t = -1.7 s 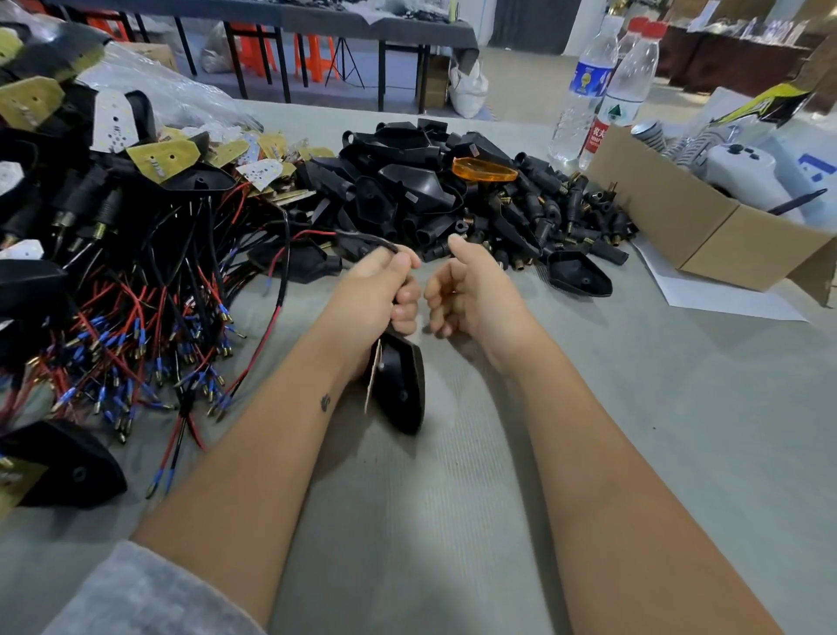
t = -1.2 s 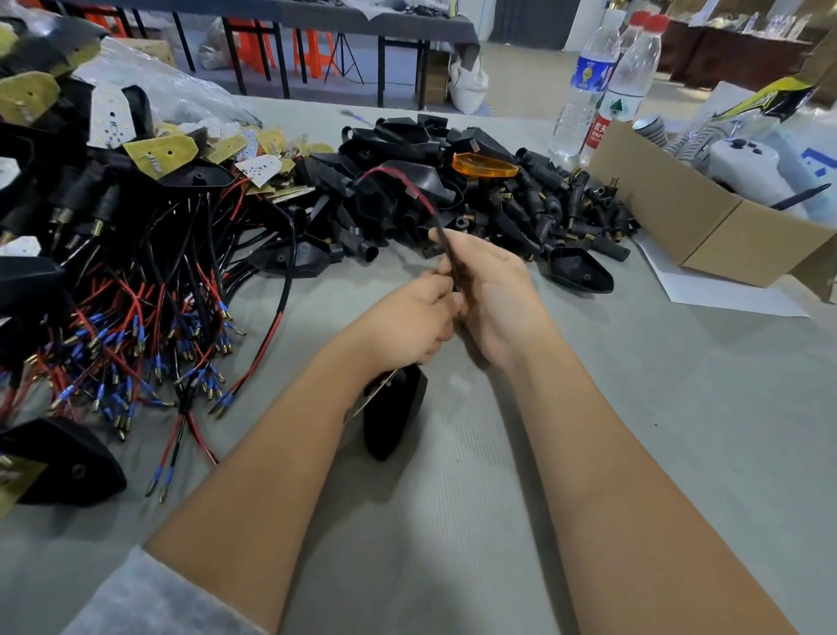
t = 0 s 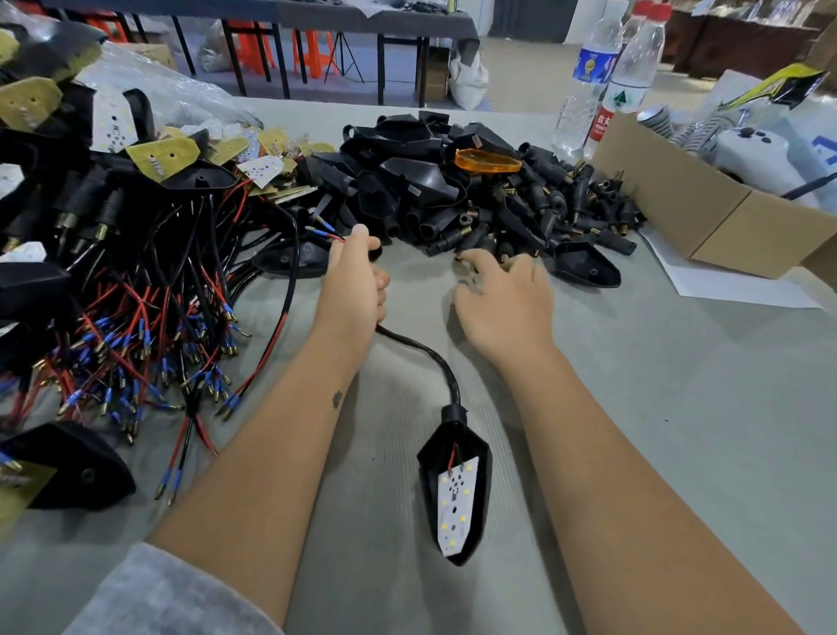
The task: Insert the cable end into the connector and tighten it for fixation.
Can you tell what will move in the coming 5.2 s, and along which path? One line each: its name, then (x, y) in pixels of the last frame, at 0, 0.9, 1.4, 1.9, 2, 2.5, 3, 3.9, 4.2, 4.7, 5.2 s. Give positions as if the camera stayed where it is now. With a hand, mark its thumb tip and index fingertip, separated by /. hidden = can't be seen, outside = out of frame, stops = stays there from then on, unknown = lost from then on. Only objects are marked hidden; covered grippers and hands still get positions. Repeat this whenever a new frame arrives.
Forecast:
black lamp housing with LED board and cable: (455, 487) (470, 521) (480, 541) (481, 547) (479, 547) (479, 548) (482, 549) (484, 552) stops
black connector stalk with threaded metal tip: hidden (434, 244) (463, 270) (470, 264) (473, 265) (465, 267) (460, 265) (476, 253) (474, 245) (468, 257) (465, 256)
left hand: (359, 232)/(383, 245) (380, 244)/(408, 258) (392, 247)/(409, 269) (419, 257)/(419, 297) (424, 259)/(428, 292) (412, 264)/(420, 287) (395, 251)/(413, 269) (419, 262)/(420, 273) (427, 268)/(427, 274) (436, 272)/(439, 276) (436, 274)/(436, 285)
right hand: (465, 280)/(465, 254) (440, 241)/(429, 244) (443, 251)/(442, 256) (430, 257)/(425, 268) (433, 258)/(427, 264) (424, 265)/(421, 264) (419, 263)/(421, 248) (452, 246)/(455, 251) (460, 225)/(444, 233) (470, 233)/(462, 246) (457, 241)/(454, 229)

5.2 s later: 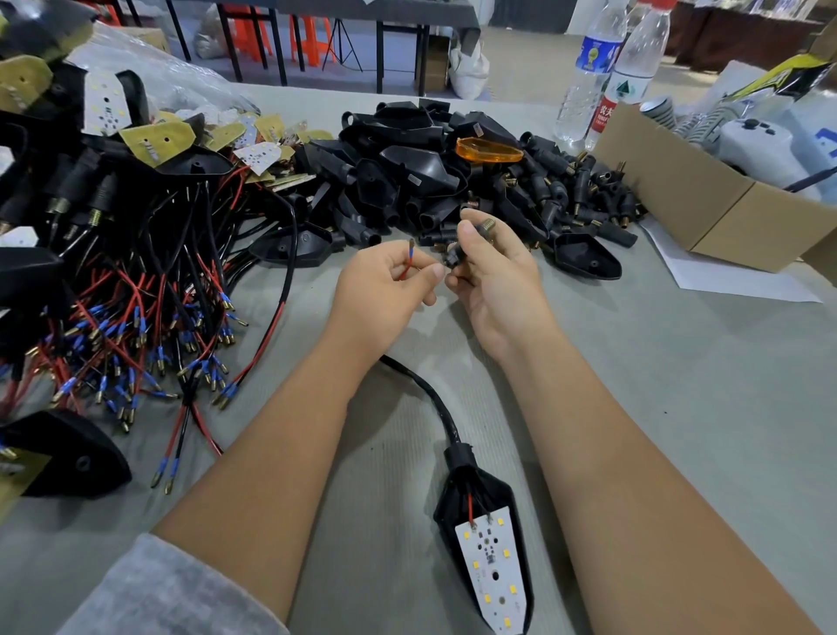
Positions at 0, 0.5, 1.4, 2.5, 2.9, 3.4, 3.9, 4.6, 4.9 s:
black connector stalk with threaded metal tip: (466, 246) (449, 241) (442, 246) (448, 245) (445, 246) (457, 245) (468, 247) stops
left hand: (436, 264)/(436, 275) (420, 253)/(425, 259) (407, 256)/(394, 250) (413, 267)/(392, 246) (416, 263)/(386, 242) (384, 233)/(388, 232) (366, 232)/(399, 231) (428, 252)/(434, 257) (419, 245)/(427, 252)
right hand: (458, 230)/(455, 219) (454, 235)/(445, 223) (438, 244)/(449, 230) (446, 237)/(453, 234) (445, 234)/(447, 234) (481, 224)/(453, 223) (490, 230)/(464, 228) stops

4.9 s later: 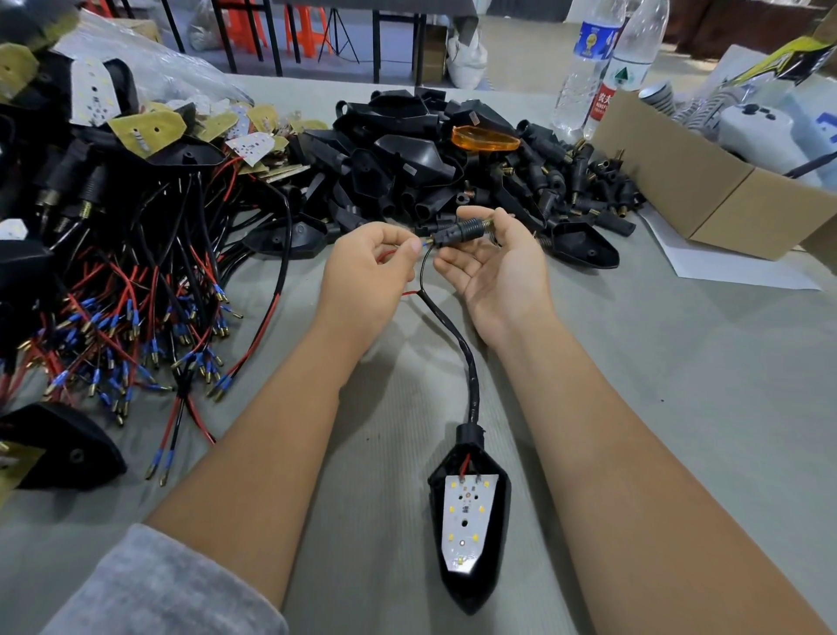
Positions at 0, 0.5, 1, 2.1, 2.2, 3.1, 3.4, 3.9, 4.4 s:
black connector stalk with threaded metal tip: (462, 232) (456, 235) (457, 236) (443, 234) stops
left hand: (414, 235)/(422, 241) (414, 246)/(423, 265) (417, 245)/(425, 250) (404, 236)/(409, 242) (405, 235)/(409, 244) (407, 236)/(414, 243) (386, 230)/(399, 241) (404, 236)/(413, 257) (386, 229)/(398, 247)
right hand: (487, 214)/(455, 216) (484, 213)/(449, 218) (483, 219)/(452, 221) (463, 219)/(442, 216) (463, 218)/(442, 215) (462, 219)/(441, 218) (459, 219)/(436, 217) (464, 218)/(436, 216) (449, 218)/(440, 224)

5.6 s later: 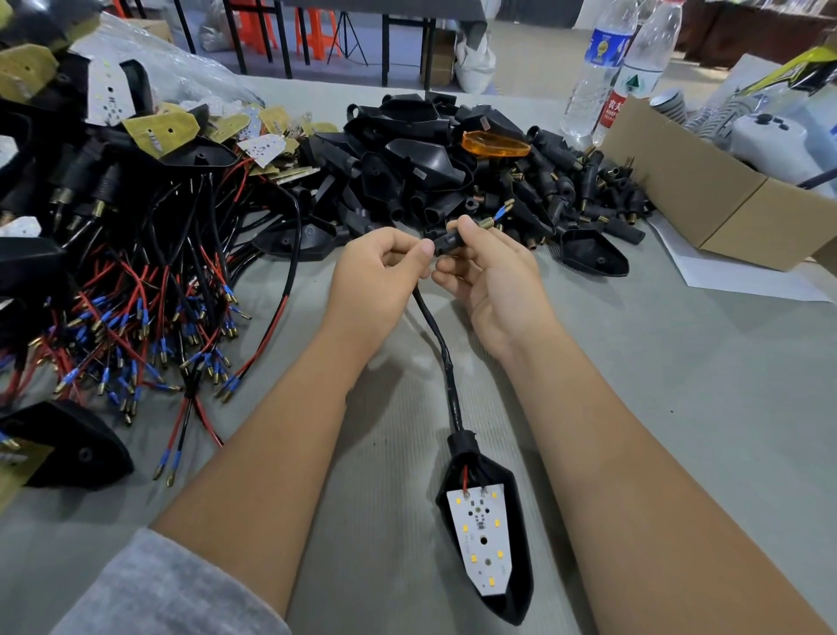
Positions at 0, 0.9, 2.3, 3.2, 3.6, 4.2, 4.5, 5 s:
black lamp housing with LED board and cable: (485, 530) (479, 514) (410, 439) (396, 429) (398, 427) (418, 406) stops
black connector stalk with threaded metal tip: (452, 240) (469, 237) (476, 237) (478, 248) (471, 246) (464, 249) (456, 242) (459, 241)
left hand: (425, 241)/(431, 259) (447, 253)/(464, 274) (435, 262)/(436, 254) (437, 274)/(441, 266) (425, 256)/(435, 257) (429, 262)/(432, 259) (416, 244)/(424, 252) (421, 251)/(429, 241)
right hand: (455, 222)/(446, 232) (479, 212)/(464, 224) (514, 218)/(490, 216) (520, 213)/(483, 226) (509, 211)/(477, 221) (497, 207)/(473, 230) (496, 204)/(456, 225) (456, 222)/(451, 236)

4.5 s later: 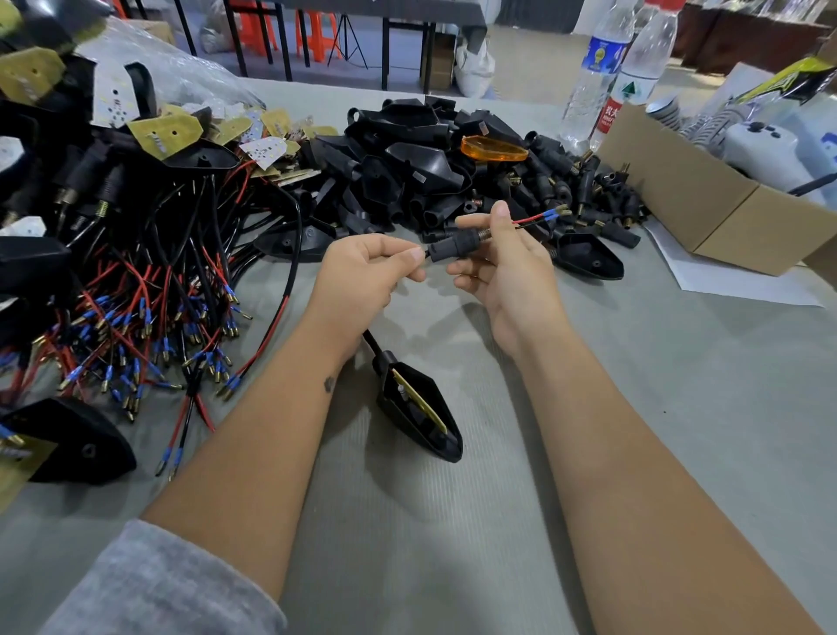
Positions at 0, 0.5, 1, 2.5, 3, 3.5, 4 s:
black lamp housing with LED board and cable: (418, 407) (418, 406) (417, 406) (400, 394) (373, 397) (395, 411) (397, 406)
black connector stalk with threaded metal tip: (455, 245) (457, 244) (455, 250) (473, 242) (483, 243) (467, 244) (462, 243)
left hand: (415, 247)/(423, 254) (420, 254)/(428, 244) (429, 257)/(422, 241) (420, 251)/(430, 279) (438, 259)/(442, 276) (439, 258)/(439, 275) (436, 249)/(443, 270)
right hand: (494, 208)/(454, 229) (455, 225)/(450, 239) (460, 224)/(447, 236) (479, 213)/(469, 230) (479, 214)/(471, 235) (463, 222)/(453, 237) (456, 226)/(451, 234)

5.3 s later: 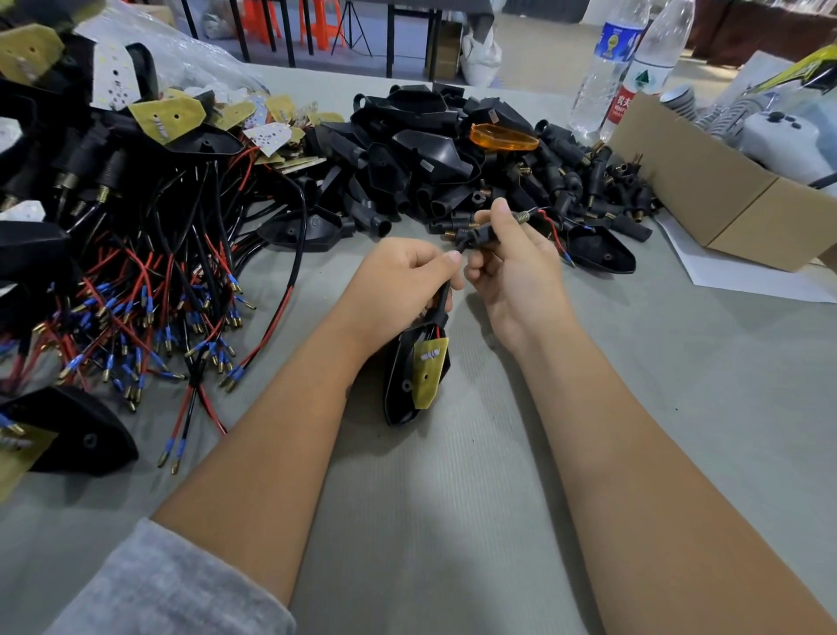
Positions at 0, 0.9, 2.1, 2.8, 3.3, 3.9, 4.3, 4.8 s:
black lamp housing with LED board and cable: (416, 369) (403, 391) (410, 373) (415, 403) (413, 386) (420, 379) (414, 343) (418, 265)
black connector stalk with threaded metal tip: (487, 233) (470, 247) (483, 244) (459, 259) (467, 285) (459, 293) (445, 257) (476, 234)
left hand: (453, 251)/(459, 293) (453, 266)/(455, 285) (460, 262)/(475, 283) (463, 245)/(466, 277) (478, 276)/(492, 270) (468, 285)/(478, 282) (453, 245)/(471, 227) (460, 276)/(433, 231)
right hand: (491, 205)/(471, 223) (464, 215)/(459, 240) (510, 198)/(463, 225) (477, 203)/(454, 233) (509, 206)/(482, 225) (521, 206)/(486, 215) (453, 209)/(433, 225) (494, 207)/(492, 212)

